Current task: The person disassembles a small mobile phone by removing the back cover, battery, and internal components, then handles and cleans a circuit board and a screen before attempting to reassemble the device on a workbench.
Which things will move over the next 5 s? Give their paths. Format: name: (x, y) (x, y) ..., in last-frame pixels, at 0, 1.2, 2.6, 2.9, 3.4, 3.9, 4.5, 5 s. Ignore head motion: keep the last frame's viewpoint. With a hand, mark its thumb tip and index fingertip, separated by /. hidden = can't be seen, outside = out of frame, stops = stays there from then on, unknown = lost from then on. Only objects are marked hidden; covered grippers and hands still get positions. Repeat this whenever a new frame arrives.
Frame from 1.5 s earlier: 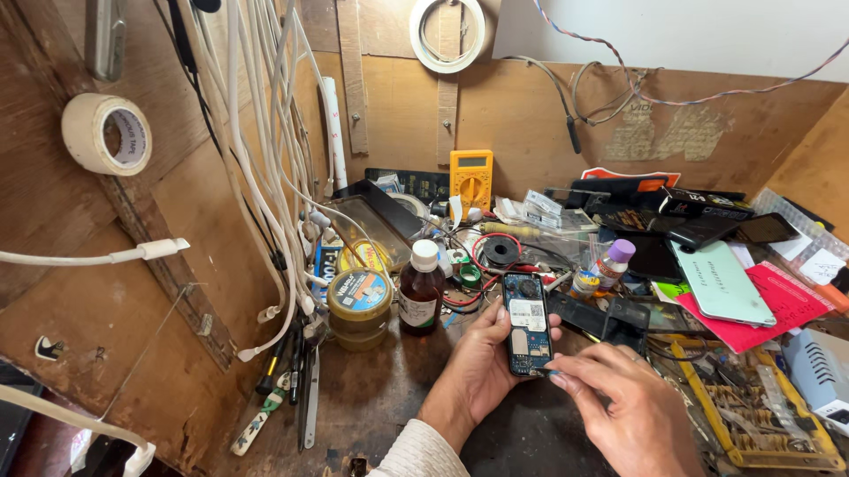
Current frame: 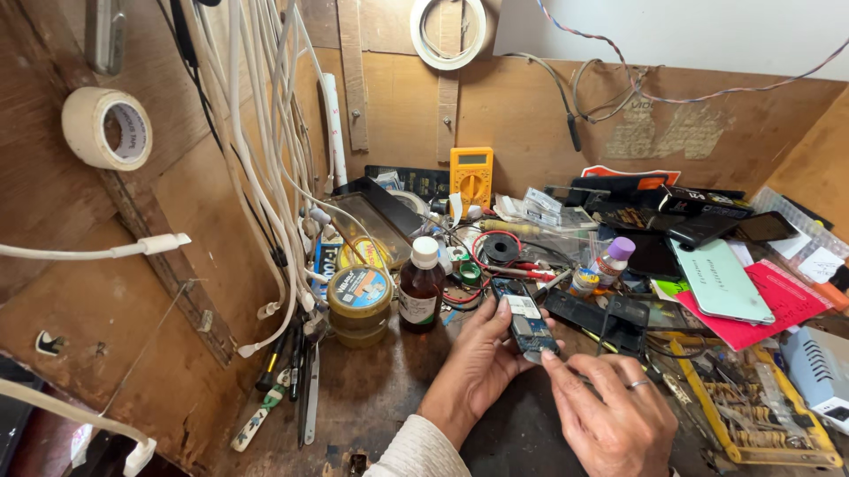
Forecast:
blue phone circuit board with screen: (525, 322) (523, 319) (515, 323) (507, 322) (506, 329) (501, 325) (502, 324) (527, 308)
phone front housing with keypad: (524, 326) (524, 322) (524, 326) (530, 324) (549, 331) (647, 327) (640, 330) (640, 330)
flat metal pry tool with blue and yellow label: (549, 363) (563, 336) (560, 356) (583, 363) (602, 347) (705, 354) (647, 360) (598, 366)
left hand: (503, 301)/(522, 293) (507, 304)/(517, 281) (521, 306)/(525, 288) (506, 304)/(526, 299) (477, 292)/(525, 295) (472, 292)/(517, 291) (476, 289)/(516, 290) (513, 302)/(510, 292)
right hand: (560, 372)/(548, 353) (567, 340)/(574, 330) (553, 336)/(543, 333) (582, 326)/(571, 336) (565, 340)/(568, 351) (661, 335)/(663, 344) (585, 355)/(598, 345) (549, 350)/(559, 339)

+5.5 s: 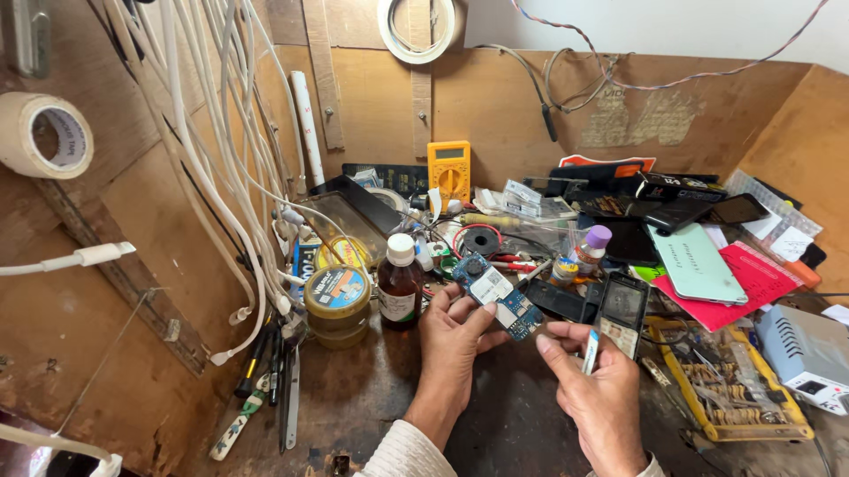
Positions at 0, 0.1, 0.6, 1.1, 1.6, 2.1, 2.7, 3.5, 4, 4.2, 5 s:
blue phone circuit board with screen: (499, 295) (498, 296) (500, 295) (505, 295) (507, 297) (515, 305) (522, 353) (488, 322) (496, 326) (502, 329) (512, 332)
flat metal pry tool with blue and yellow label: (590, 355) (592, 354) (588, 346) (586, 347) (586, 346) (590, 345) (598, 347) (564, 365) (543, 375) stops
left hand: (490, 304)/(475, 281) (488, 304)/(473, 280) (493, 303)/(475, 278) (500, 307)/(486, 278) (500, 307)/(492, 284) (509, 315)/(499, 292) (532, 370)/(522, 333) (505, 342)/(480, 283) (513, 339)/(495, 286) (516, 349)/(502, 289) (523, 352)/(514, 294)
right hand: (545, 343)/(547, 332) (548, 342)/(549, 334) (551, 337)/(544, 337) (550, 339)/(544, 337) (547, 341)/(544, 340) (547, 338)/(550, 342) (565, 335)/(561, 333) (574, 326)/(555, 324) (611, 340)/(620, 336) (725, 352)/(733, 353) (716, 369)/(727, 377)

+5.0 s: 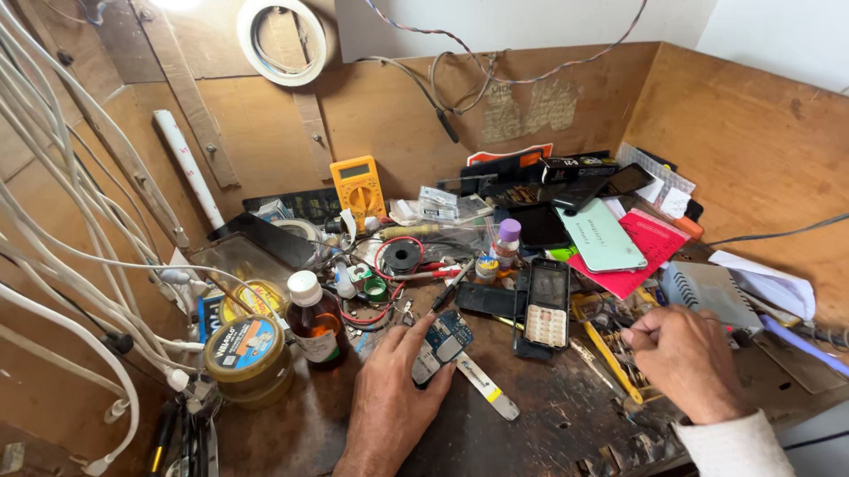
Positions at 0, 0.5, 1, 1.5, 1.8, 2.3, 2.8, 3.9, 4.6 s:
blue phone circuit board with screen: (435, 350) (425, 349) (417, 342) (421, 348) stops
left hand: (450, 367)/(431, 309) (439, 369)/(414, 317) (432, 363)/(404, 313) (434, 367)/(408, 317) stops
right hand: (631, 333)/(641, 339) (589, 310)/(586, 293) (456, 306)/(454, 290) (462, 307)/(464, 298) (457, 313)/(457, 306) (452, 316)/(452, 310) (458, 313)/(458, 306) stops

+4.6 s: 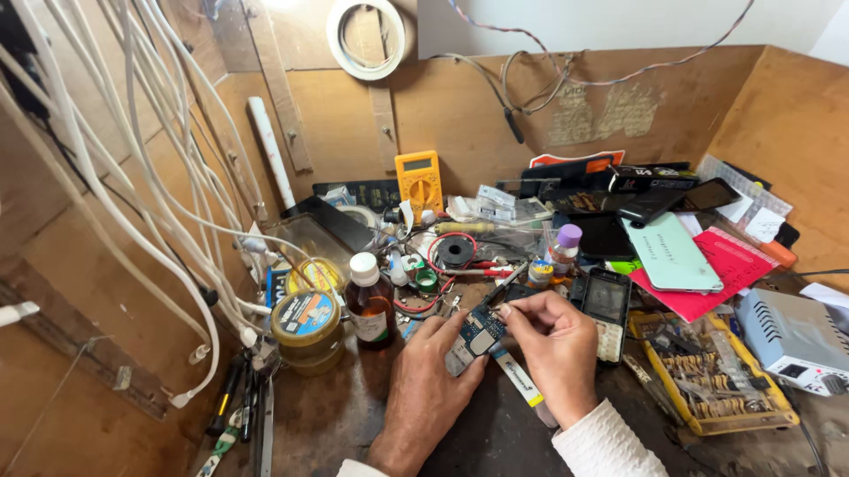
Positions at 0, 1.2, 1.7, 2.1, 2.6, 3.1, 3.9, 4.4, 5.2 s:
left hand: (483, 361)/(464, 309) (445, 314)/(485, 329) (461, 316)/(490, 352) (497, 341)/(498, 356) (483, 331)/(497, 347) (485, 333)/(500, 349) (486, 333)/(496, 346) (480, 330)/(488, 348) (490, 343)/(489, 343)
right hand: (510, 309)/(511, 308) (504, 312)/(501, 301) (503, 311)/(504, 310) (503, 312)/(507, 311) (506, 312)/(509, 313) (507, 314)/(512, 317) (509, 318)/(515, 319) (531, 299)/(531, 304) (524, 307)/(530, 300)

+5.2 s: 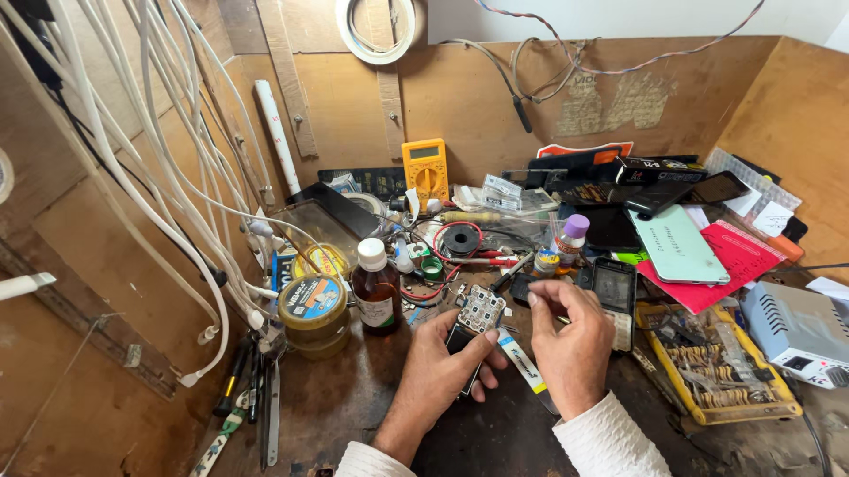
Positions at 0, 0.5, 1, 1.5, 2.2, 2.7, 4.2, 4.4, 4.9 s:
blue phone circuit board with screen: (472, 338) (486, 333) (479, 337) (508, 303) (481, 306) (483, 306) (479, 292) stops
left hand: (495, 332)/(494, 332) (499, 334)/(501, 335) (475, 312)/(478, 321) (462, 307)/(460, 291) (461, 314)/(455, 282) (479, 323)/(475, 302) (473, 326)/(465, 288) stops
right hand: (530, 296)/(536, 289) (513, 303)/(508, 295) (512, 300)/(502, 298) (536, 286)/(534, 277) (509, 306)/(504, 298) (504, 310)/(498, 314) (517, 299)/(500, 313) (502, 317)/(492, 315) (500, 318)/(493, 316)

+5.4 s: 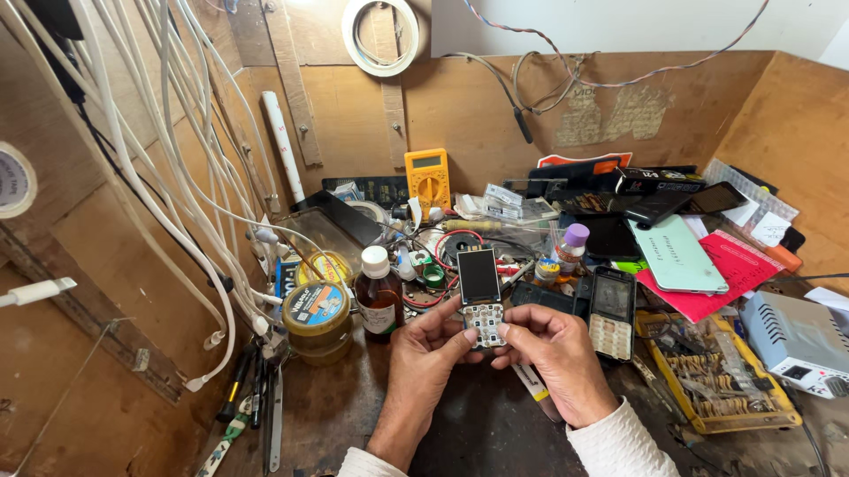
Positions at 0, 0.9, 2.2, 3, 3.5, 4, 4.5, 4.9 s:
blue phone circuit board with screen: (482, 297) (473, 308) (478, 318) (475, 308) (483, 312) (497, 324) (486, 343) (482, 348)
left hand: (474, 330)/(465, 294) (465, 314)/(476, 292) (464, 327)/(472, 300) (460, 319)/(467, 293) (454, 310)/(476, 290) (449, 309)/(464, 286) (463, 317)/(464, 287) (464, 318)/(464, 288)
right hand: (504, 326)/(496, 324) (481, 334)/(484, 316) (504, 312)/(502, 316) (468, 344)/(487, 313) (472, 347)/(496, 294) (490, 343)/(503, 322) (490, 356)/(499, 331) (491, 354)/(489, 339)

